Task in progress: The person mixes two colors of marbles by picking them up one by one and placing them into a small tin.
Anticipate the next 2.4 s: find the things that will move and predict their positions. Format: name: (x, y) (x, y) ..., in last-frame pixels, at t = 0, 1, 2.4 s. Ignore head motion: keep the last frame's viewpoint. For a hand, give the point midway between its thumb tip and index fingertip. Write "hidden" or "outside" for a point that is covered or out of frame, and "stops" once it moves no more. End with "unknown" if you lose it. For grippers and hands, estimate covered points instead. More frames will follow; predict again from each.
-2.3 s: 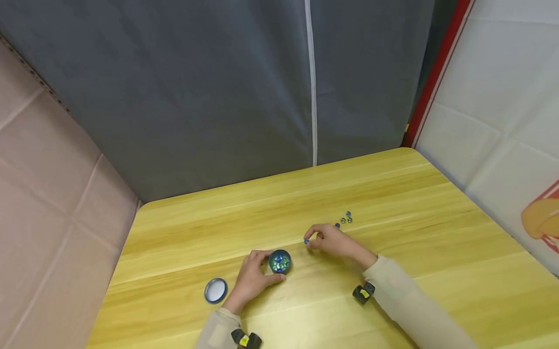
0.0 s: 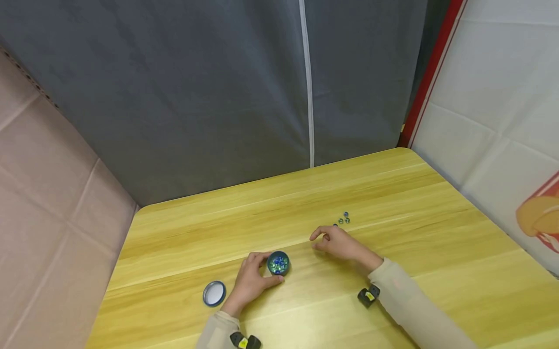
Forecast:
right hand: (312, 246) (343, 238) (343, 240)

